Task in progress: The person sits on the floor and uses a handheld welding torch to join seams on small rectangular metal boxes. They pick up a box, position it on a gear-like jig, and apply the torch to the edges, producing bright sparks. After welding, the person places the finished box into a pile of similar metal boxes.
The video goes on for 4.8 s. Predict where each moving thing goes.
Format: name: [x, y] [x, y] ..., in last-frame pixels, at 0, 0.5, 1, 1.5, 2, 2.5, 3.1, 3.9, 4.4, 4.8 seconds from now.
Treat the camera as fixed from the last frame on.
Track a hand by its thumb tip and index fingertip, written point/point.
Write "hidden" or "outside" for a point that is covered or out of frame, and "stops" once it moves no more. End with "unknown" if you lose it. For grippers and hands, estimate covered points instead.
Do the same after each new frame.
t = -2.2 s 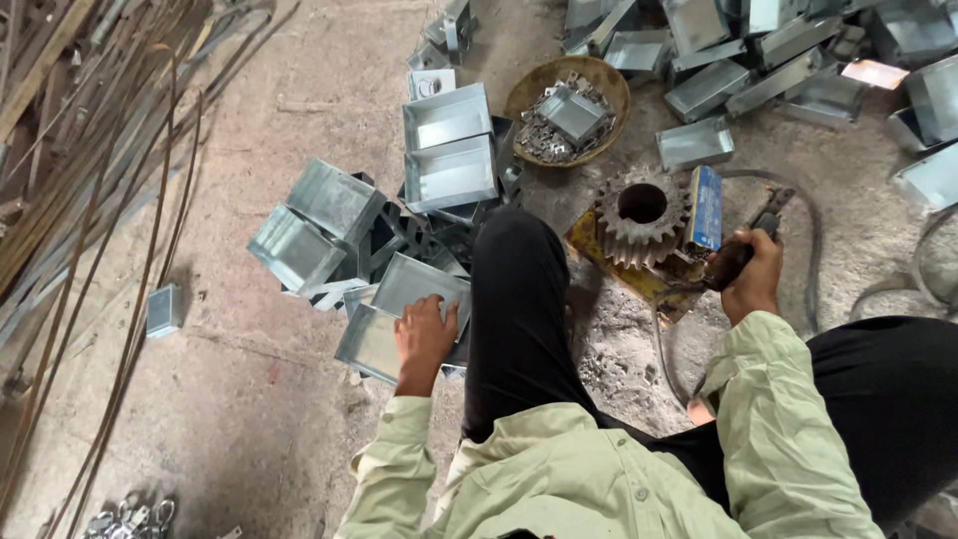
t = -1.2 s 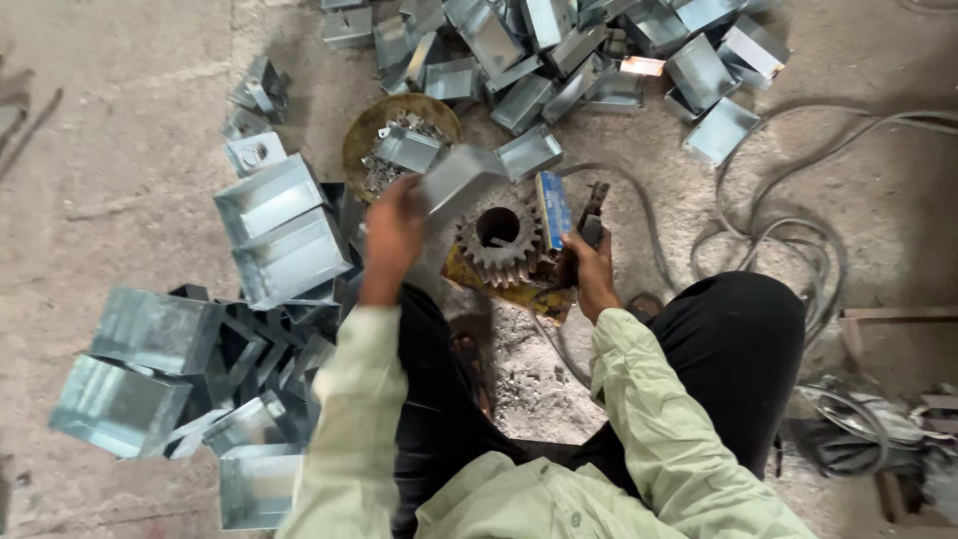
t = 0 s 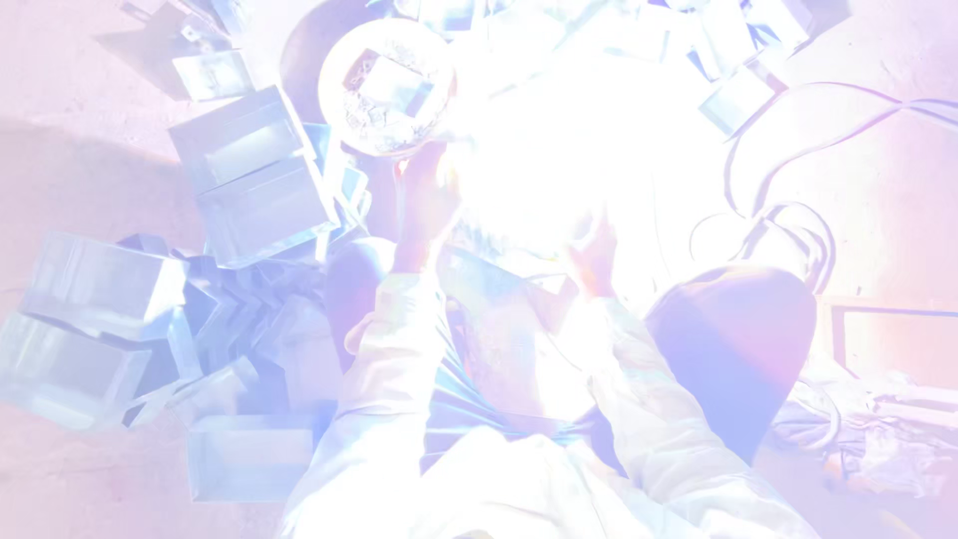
rectangular galvanized metal box: [508, 196] [504, 199] [492, 199] [500, 195] [509, 194] [543, 206] stops
black welding electrode holder: [571, 206] [569, 205] [567, 215] [578, 201] [576, 201] [630, 200] [725, 207] [732, 197] [688, 171] [660, 229]
thin welding rod: hidden hidden hidden hidden hidden hidden hidden [569, 266] [575, 305] [593, 433]
left hand: [456, 160]/[462, 149] [445, 155]/[451, 145] [447, 158]/[454, 147] [447, 156]/[450, 149] [504, 208]/[498, 171] [566, 252]/[566, 241] [579, 254]/[567, 251] [565, 307]/[561, 305] [571, 386]/[560, 399] [492, 455]/[486, 438]
right hand: [551, 226]/[590, 188] [547, 232]/[585, 192] [547, 234]/[577, 198] [551, 226]/[590, 196] [573, 222]/[587, 197] [606, 237]/[652, 194] [686, 243]/[755, 195] [693, 229]/[759, 181] [656, 203]/[698, 173] [650, 227]/[651, 223]

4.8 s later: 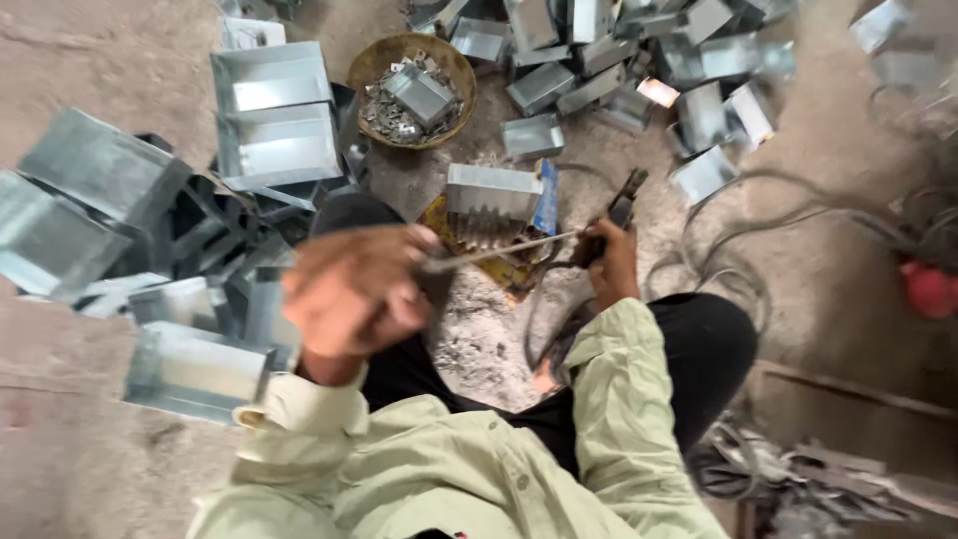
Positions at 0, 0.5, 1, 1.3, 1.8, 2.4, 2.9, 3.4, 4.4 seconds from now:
rectangular galvanized metal box: [493, 192] [493, 192] [493, 192] [493, 192] [493, 192] [493, 192] [493, 192] [493, 192] [522, 171]
black welding electrode holder: [611, 219] [615, 208] [598, 191] [613, 186] [616, 187] [613, 188] [613, 181] [608, 184] [678, 164]
thin welding rod: [486, 253] [533, 389] [551, 282] [513, 138] [499, 158] [500, 157] [484, 157] [479, 155] hidden
left hand: [408, 257]/[407, 253] [519, 313]/[533, 307] [561, 251]/[569, 238] [512, 158]/[517, 131] [536, 158]/[532, 148] [533, 154]/[529, 145] [532, 151]/[525, 139] [530, 147]/[524, 139] [503, 152]/[502, 122]
right hand: [601, 216]/[604, 214] [597, 214]/[595, 214] [587, 213]/[605, 197] [607, 206]/[623, 194] [610, 215]/[598, 209] [608, 217]/[598, 208] [605, 205]/[607, 194] [604, 209]/[602, 201] [644, 182]/[690, 156]

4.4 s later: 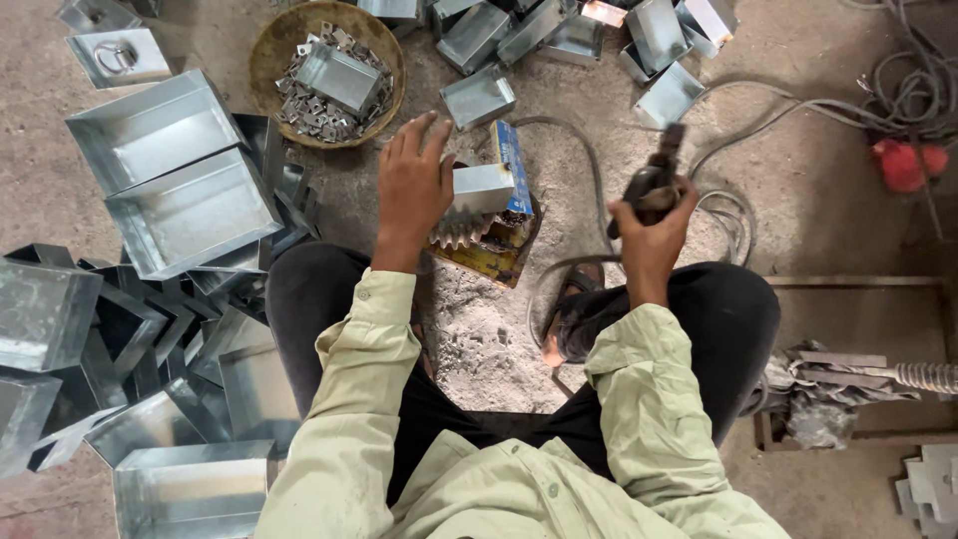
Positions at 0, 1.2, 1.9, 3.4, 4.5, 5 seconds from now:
rectangular galvanized metal box: [474, 189] [454, 186] [454, 186] [445, 190] [441, 188] [436, 184]
black welding electrode holder: [653, 183] [556, 217] [558, 211] [568, 217] [584, 234] [544, 247]
thin welding rod: hidden [511, 200] [510, 199] [530, 200] [543, 213] hidden
left hand: [449, 159]/[447, 121] [423, 146]/[420, 127] outside [375, 173]/[344, 131] [382, 183]/[370, 146] [382, 182]/[379, 156]
right hand: [614, 201]/[667, 174] [541, 254]/[567, 204] [541, 249]/[570, 201] [551, 247]/[585, 213] [565, 263]/[601, 223] [536, 282]/[555, 225]

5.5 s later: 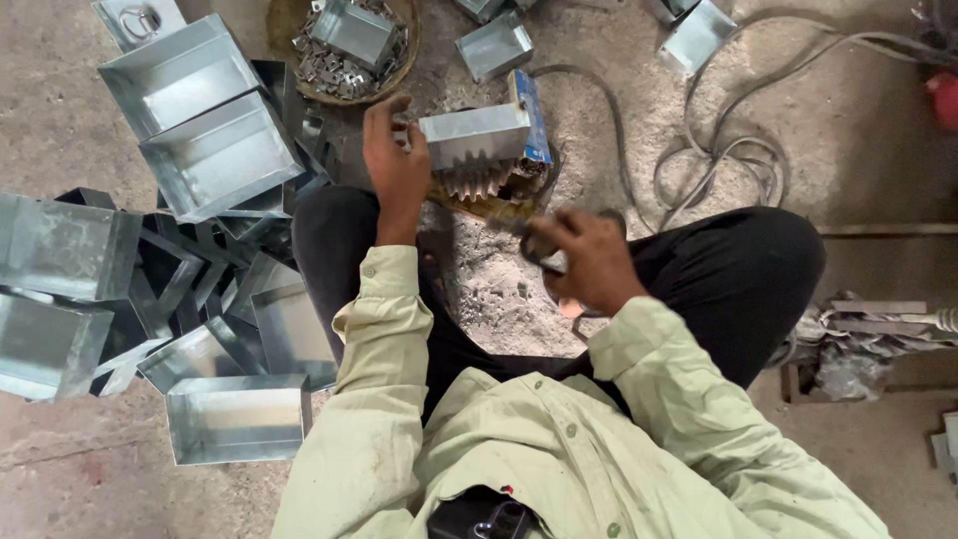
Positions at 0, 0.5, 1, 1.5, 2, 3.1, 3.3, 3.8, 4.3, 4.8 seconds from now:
black welding electrode holder: [548, 240] [548, 238] [613, 217] [568, 227] [579, 221] [569, 218] [573, 227] [569, 219] [677, 205] [687, 223]
thin welding rod: hidden hidden [566, 182] hidden hidden hidden hidden hidden [601, 114] [610, 134]
left hand: [414, 126]/[408, 101] [407, 115]/[394, 92] [399, 114]/[387, 99] [428, 128]/[425, 107] [430, 130]/[431, 114] [433, 130]/[436, 116] [433, 130]/[435, 113] [432, 129]/[430, 111] stops
right hand: [554, 282]/[537, 232] [537, 272]/[542, 228] [592, 244]/[633, 198] [559, 254]/[582, 199] [568, 254]/[592, 199] [558, 252]/[582, 197] [557, 252]/[578, 200] [561, 248]/[586, 195] [634, 235]/[709, 193] [640, 256]/[714, 216]

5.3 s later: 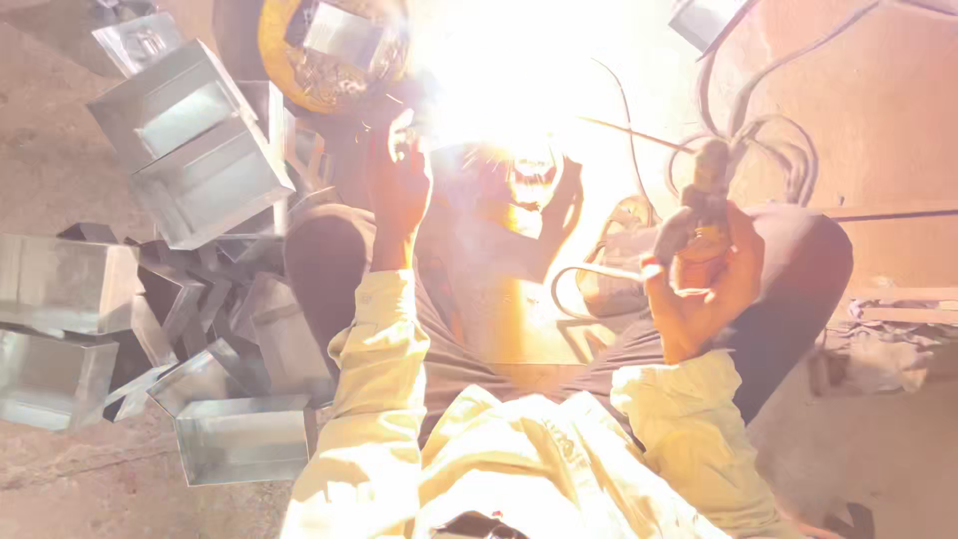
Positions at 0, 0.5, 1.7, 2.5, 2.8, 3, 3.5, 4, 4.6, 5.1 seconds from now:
rectangular galvanized metal box: [476, 138] [487, 136] [427, 110] [427, 106] [431, 108] [431, 110] [426, 109] [431, 105] [428, 124] [461, 122]
black welding electrode holder: [695, 219] [707, 223] [613, 250] [608, 249] [610, 250] [613, 249] [610, 244] [675, 192] [661, 145] [672, 176]
thin welding rod: [621, 129] [666, 115] [554, 143] [550, 144] [550, 146] [552, 148] [560, 155] [577, 112] [599, 57] [594, 82]
left hand: [417, 138]/[408, 112] [482, 144]/[466, 100] [434, 111]/[440, 118] [435, 108]/[442, 117] [438, 109]/[446, 117] [439, 111]/[446, 119] [436, 107]/[445, 112] [439, 106]/[445, 112] [451, 133]/[459, 125] [464, 104]/[469, 89]
right hand: [649, 260]/[729, 212] [649, 248]/[732, 215] [575, 268]/[624, 224] [571, 267]/[620, 222] [573, 271]/[618, 224] [573, 272]/[620, 226] [570, 272]/[605, 238] [618, 222]/[674, 179] [611, 175]/[694, 139] [626, 210]/[709, 168]

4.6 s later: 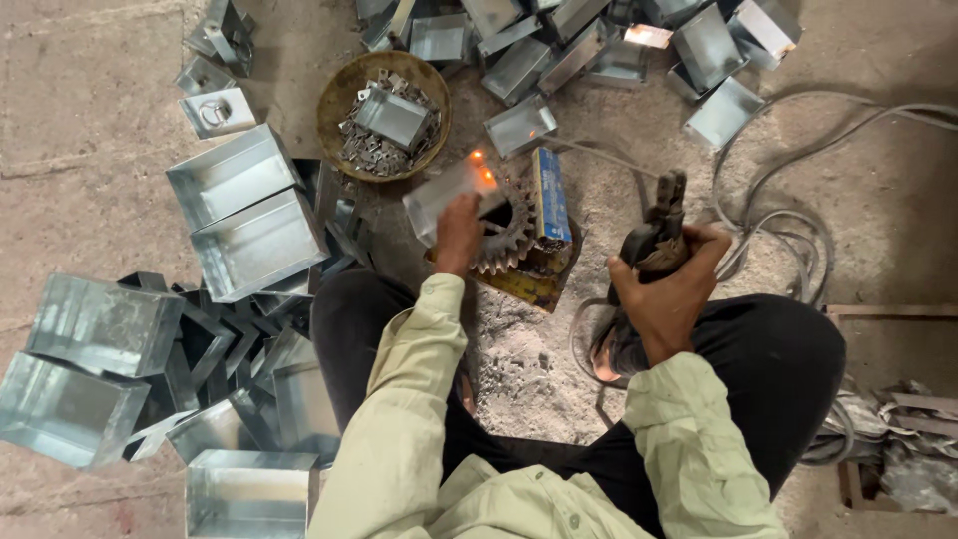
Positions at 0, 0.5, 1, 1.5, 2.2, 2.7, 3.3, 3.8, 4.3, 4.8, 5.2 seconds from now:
rectangular galvanized metal box: [452, 196] [482, 196] [473, 195] [475, 195] [470, 191] [474, 196] [477, 196] [479, 196] [454, 180] stops
black welding electrode holder: [659, 232] [668, 261] [650, 260] [648, 257] [648, 257] [651, 258] [654, 259] [665, 254] [660, 261] [637, 267] [636, 269]
thin welding rod: [602, 154] [596, 176] [578, 183] [579, 180] [576, 186] [583, 182] [591, 177] [598, 173] [593, 178] [569, 192] [566, 193]
left hand: [473, 205]/[480, 198] [486, 181]/[491, 168] [426, 173]/[421, 156] [434, 170]/[429, 153] [434, 170]/[428, 151] [426, 164]/[419, 146] [426, 165]/[422, 146] [486, 219]/[477, 177] [454, 184]/[445, 176] [451, 180]/[453, 178] [452, 180]/[453, 181]
right hand: [613, 256]/[689, 229] [625, 289]/[703, 256] [608, 293]/[681, 259] [608, 286]/[680, 254] [606, 286]/[672, 253] [610, 287]/[685, 254] [610, 288]/[680, 257] [622, 281]/[698, 252] [616, 288]/[691, 258] [600, 299]/[667, 263] [599, 302]/[667, 266]

